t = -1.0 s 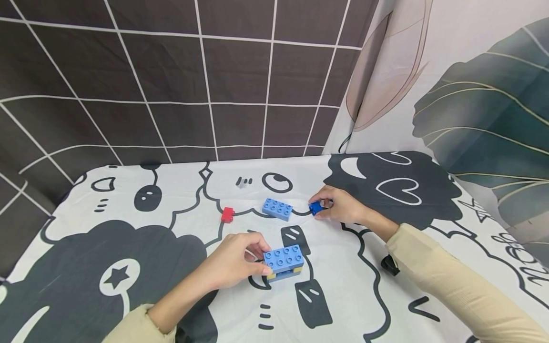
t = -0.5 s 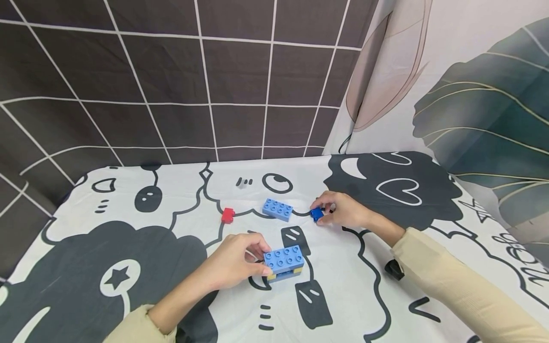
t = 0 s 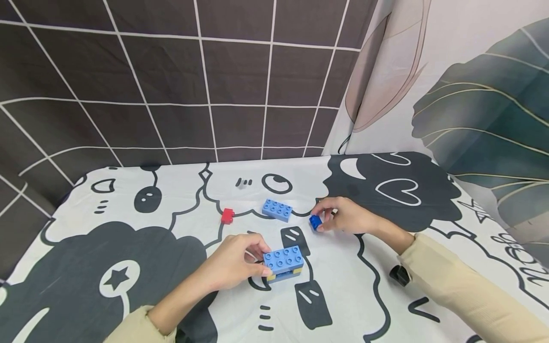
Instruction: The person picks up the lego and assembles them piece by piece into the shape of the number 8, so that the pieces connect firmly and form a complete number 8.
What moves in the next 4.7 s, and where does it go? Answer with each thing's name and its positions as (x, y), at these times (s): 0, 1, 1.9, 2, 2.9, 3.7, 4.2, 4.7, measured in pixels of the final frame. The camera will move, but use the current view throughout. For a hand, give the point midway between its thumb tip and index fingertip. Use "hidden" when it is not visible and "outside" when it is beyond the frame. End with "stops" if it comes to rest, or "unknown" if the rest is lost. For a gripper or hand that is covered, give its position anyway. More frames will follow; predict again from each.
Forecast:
small dark blue brick: (315, 222) (304, 240) (298, 248) stops
right hand: (318, 225) (309, 241) (304, 249) stops

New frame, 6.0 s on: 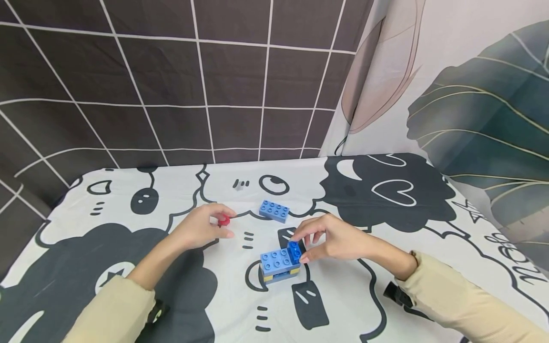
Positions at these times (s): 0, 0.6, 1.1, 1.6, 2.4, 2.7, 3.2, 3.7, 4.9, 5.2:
small red brick: (224, 220) (225, 216) (225, 216) (224, 218) (228, 217) (232, 219) (249, 231) (260, 243) (267, 257) (267, 257)
left hand: (236, 226) (229, 216) (230, 218) (230, 219) (231, 219) (236, 221) (252, 233) (264, 246) (273, 261) (273, 262)

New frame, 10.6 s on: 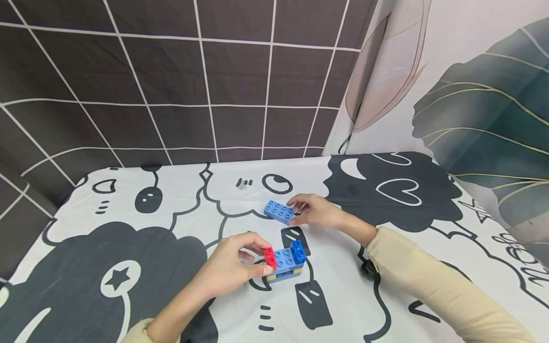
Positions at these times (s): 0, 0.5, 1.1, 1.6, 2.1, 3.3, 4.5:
light blue 2x4 brick: (279, 212) (279, 212) (280, 216) (280, 219) (284, 219) (288, 230) (286, 249)
right hand: (292, 216) (291, 218) (293, 219) (294, 222) (298, 221) (305, 233) (302, 249)

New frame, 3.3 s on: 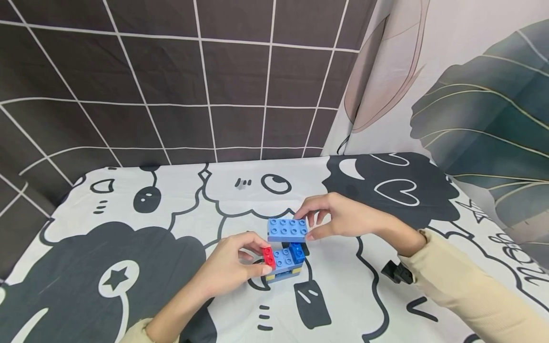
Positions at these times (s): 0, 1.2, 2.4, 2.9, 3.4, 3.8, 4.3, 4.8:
small red brick: (269, 257) (271, 267) stops
light blue 2x4 brick: (287, 230) (285, 249) stops
right hand: (304, 232) (301, 249) stops

